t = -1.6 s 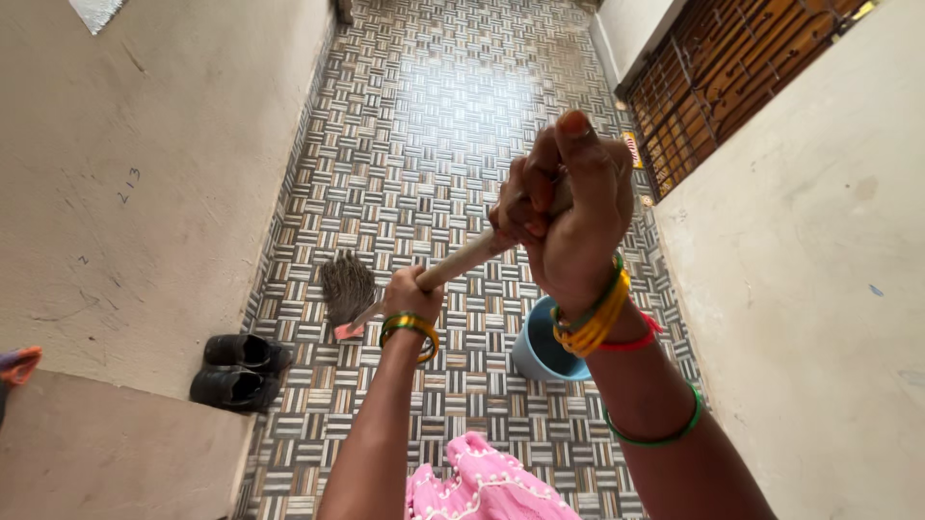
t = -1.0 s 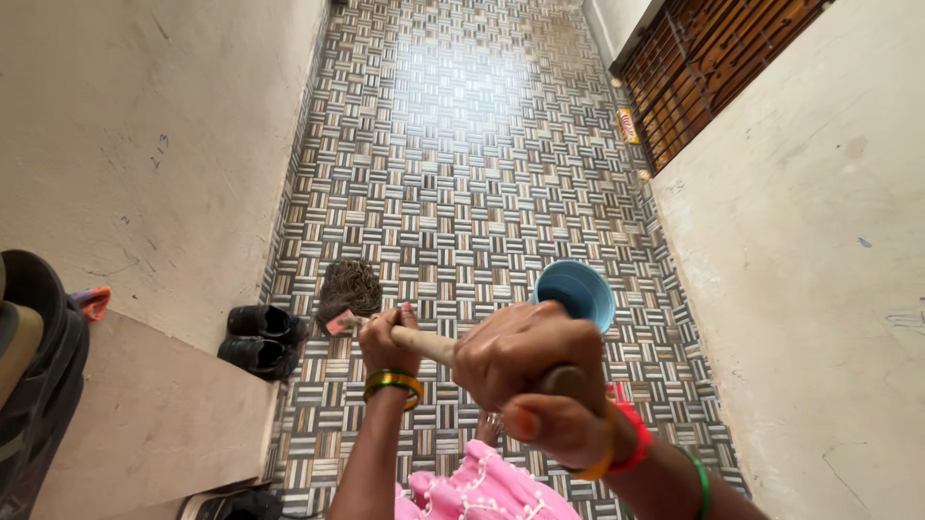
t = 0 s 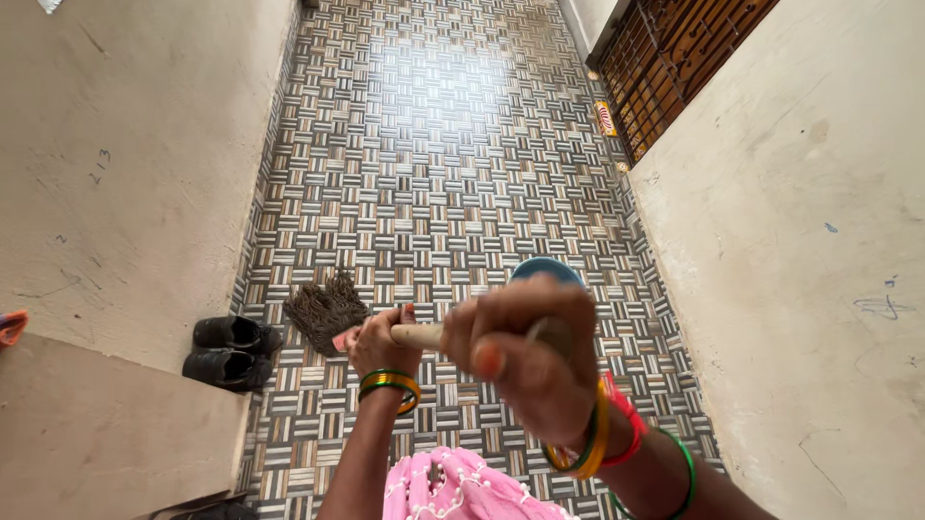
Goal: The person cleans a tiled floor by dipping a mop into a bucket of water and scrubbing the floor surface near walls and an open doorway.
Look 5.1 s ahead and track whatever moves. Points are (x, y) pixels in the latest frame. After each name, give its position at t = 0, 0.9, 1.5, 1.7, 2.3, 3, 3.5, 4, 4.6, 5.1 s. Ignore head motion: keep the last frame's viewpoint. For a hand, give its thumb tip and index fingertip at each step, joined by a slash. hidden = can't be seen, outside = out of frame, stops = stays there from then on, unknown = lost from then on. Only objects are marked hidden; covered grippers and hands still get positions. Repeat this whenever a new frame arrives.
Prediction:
string mop with wooden handle: (361, 337) (335, 324) (323, 269) (322, 281) (342, 299) (341, 288) (337, 265) (338, 248) (382, 279) (366, 245)
left hand: (412, 306)/(408, 326) (377, 315)/(367, 333) (358, 309)/(333, 269) (376, 299)/(356, 287) (402, 305)/(401, 317) (390, 307)/(379, 316) (362, 308)/(351, 292) (367, 312)/(315, 261) (446, 307)/(438, 327) (380, 312)/(380, 276)
right hand: (476, 344)/(500, 377) (424, 394)/(443, 401) (402, 299)/(397, 314) (400, 309)/(391, 286) (418, 408)/(433, 413) (376, 391)/(377, 380) (361, 371)/(377, 370) (343, 280)/(343, 290) (441, 385)/(445, 385) (362, 328)/(369, 330)

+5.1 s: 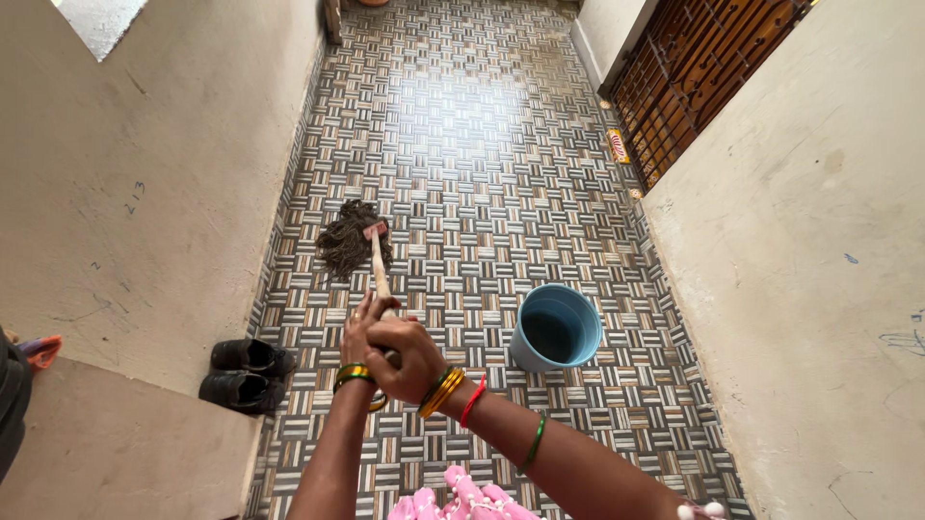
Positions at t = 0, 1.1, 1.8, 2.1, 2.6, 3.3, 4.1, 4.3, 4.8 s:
string mop with wooden handle: (380, 273) (407, 270) (421, 302) (425, 285) (433, 268) (464, 284) (488, 298) (495, 299) (480, 270)
left hand: (394, 339)/(394, 304) (427, 352)/(433, 333) (468, 336)/(461, 331) (468, 322)/(459, 322) (446, 339)/(439, 312) (490, 327)/(483, 332) (513, 340)/(504, 298) (542, 356)/(525, 347) (461, 353)/(440, 312)
right hand: (373, 357)/(381, 359) (403, 380)/(409, 377) (405, 375)/(419, 384) (429, 363)/(437, 368) (412, 334)/(419, 339) (485, 371)/(491, 369) (495, 395)/(513, 382) (495, 400)/(519, 412) (458, 340)/(460, 347)

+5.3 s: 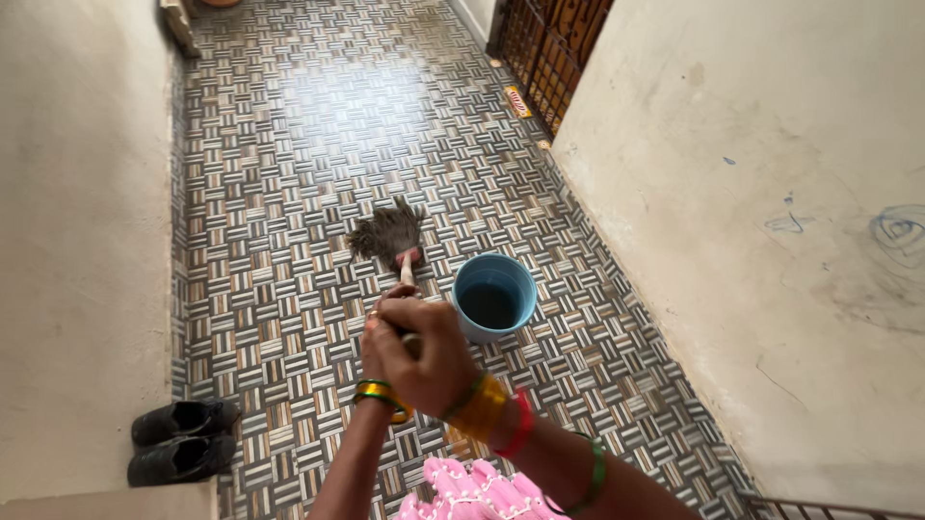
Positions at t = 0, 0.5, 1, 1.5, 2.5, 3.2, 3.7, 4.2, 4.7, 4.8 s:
string mop with wooden handle: (408, 276) (438, 281) (443, 230) (481, 237) (503, 184) (495, 186) (513, 183) (565, 201) (545, 196) (550, 201)
left hand: (392, 304)/(407, 288) (478, 320)/(464, 323) (452, 324)/(417, 283) (499, 243)/(494, 248) (523, 207)/(515, 195) (504, 241)/(495, 209) (525, 243)/(521, 208) (592, 236)/(582, 240) (543, 274)/(530, 229) (550, 273)/(544, 245)
right hand: (378, 326)/(378, 329) (461, 372)/(466, 384) (433, 259)/(437, 273) (529, 206)/(528, 208) (535, 171)/(532, 173) (511, 213)/(511, 225) (530, 193)/(528, 196) (631, 198)/(630, 220) (549, 242)/(552, 255) (554, 235)/(557, 250)

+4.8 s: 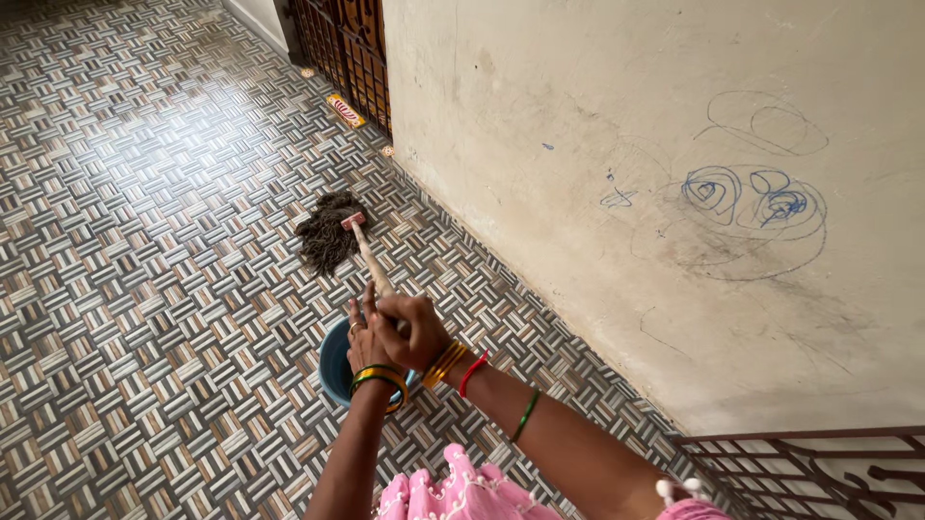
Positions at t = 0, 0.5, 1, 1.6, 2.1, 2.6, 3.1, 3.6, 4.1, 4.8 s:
string mop with wooden handle: (370, 259) (439, 297) (410, 281) (454, 270) (455, 271) (452, 240) (518, 290) (493, 261) (503, 266) (478, 250)
left hand: (409, 323)/(391, 296) (497, 294)/(490, 296) (409, 334)/(387, 295) (432, 314)/(437, 296) (455, 305)/(459, 312) (453, 341)/(415, 298) (535, 290)/(532, 297) (511, 300)/(500, 281) (514, 297)/(512, 282) (500, 292)/(485, 288)
right hand: (376, 315)/(388, 327) (517, 341)/(518, 363) (412, 340)/(428, 351) (476, 308)/(489, 327) (492, 367)/(504, 382) (448, 283)/(454, 299) (578, 290)/(589, 320) (532, 345)/(540, 361) (532, 302)/(545, 320) (491, 335)/(503, 346)

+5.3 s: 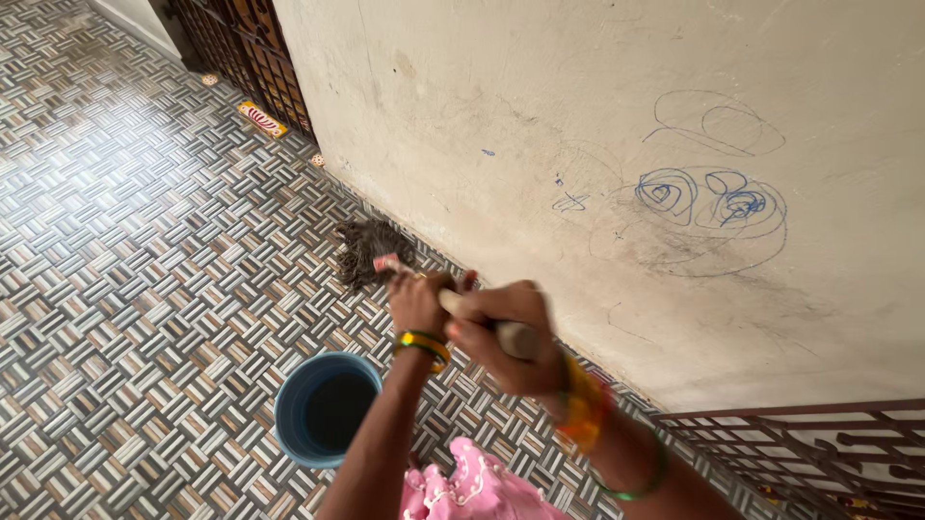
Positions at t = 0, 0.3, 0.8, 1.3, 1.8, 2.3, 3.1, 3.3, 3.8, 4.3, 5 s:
string mop with wooden handle: (408, 273) (404, 264) (381, 237) (384, 280) (357, 250) (333, 232) (329, 227) (310, 211) (314, 252) (306, 246) (247, 248)
left hand: (475, 280)/(454, 297) (479, 252)/(472, 278) (419, 242)/(411, 241) (470, 250)/(460, 279) (407, 250)/(397, 271) (377, 305)/(342, 252) (370, 299)/(366, 253) (355, 318)/(318, 279) (368, 331)/(362, 276) (366, 331)/(349, 278) (313, 355)/(267, 323)
right hand: (459, 324)/(475, 343) (542, 295)/(537, 313) (419, 274)/(423, 292) (524, 231)/(529, 278) (402, 306)/(412, 316) (377, 308)/(377, 317) (376, 305)/(385, 315) (324, 243)/(326, 248) (361, 344)/(357, 324) (359, 319)/(357, 308) (275, 333)/(289, 323)

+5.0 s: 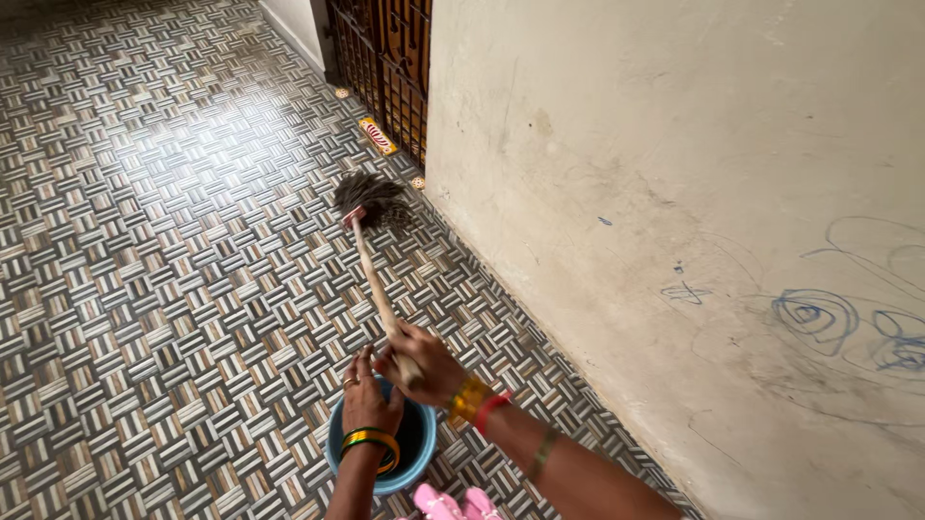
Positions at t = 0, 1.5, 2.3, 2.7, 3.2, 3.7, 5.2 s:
string mop with wooden handle: (371, 276) (393, 307) (379, 364) (377, 331) (371, 295) (428, 333) (483, 364)
left hand: (399, 387)/(365, 345) (426, 373)/(418, 329) (452, 370)/(424, 386) (445, 326)/(434, 341) (425, 392)/(397, 333) (486, 355)/(475, 334) (516, 359)/(503, 372)
right hand: (378, 362)/(390, 355) (450, 416)/(447, 410) (409, 480)/(426, 468) (431, 378)/(418, 387) (409, 414)/(410, 398) (531, 449)/(545, 458) (561, 468)/(565, 487)

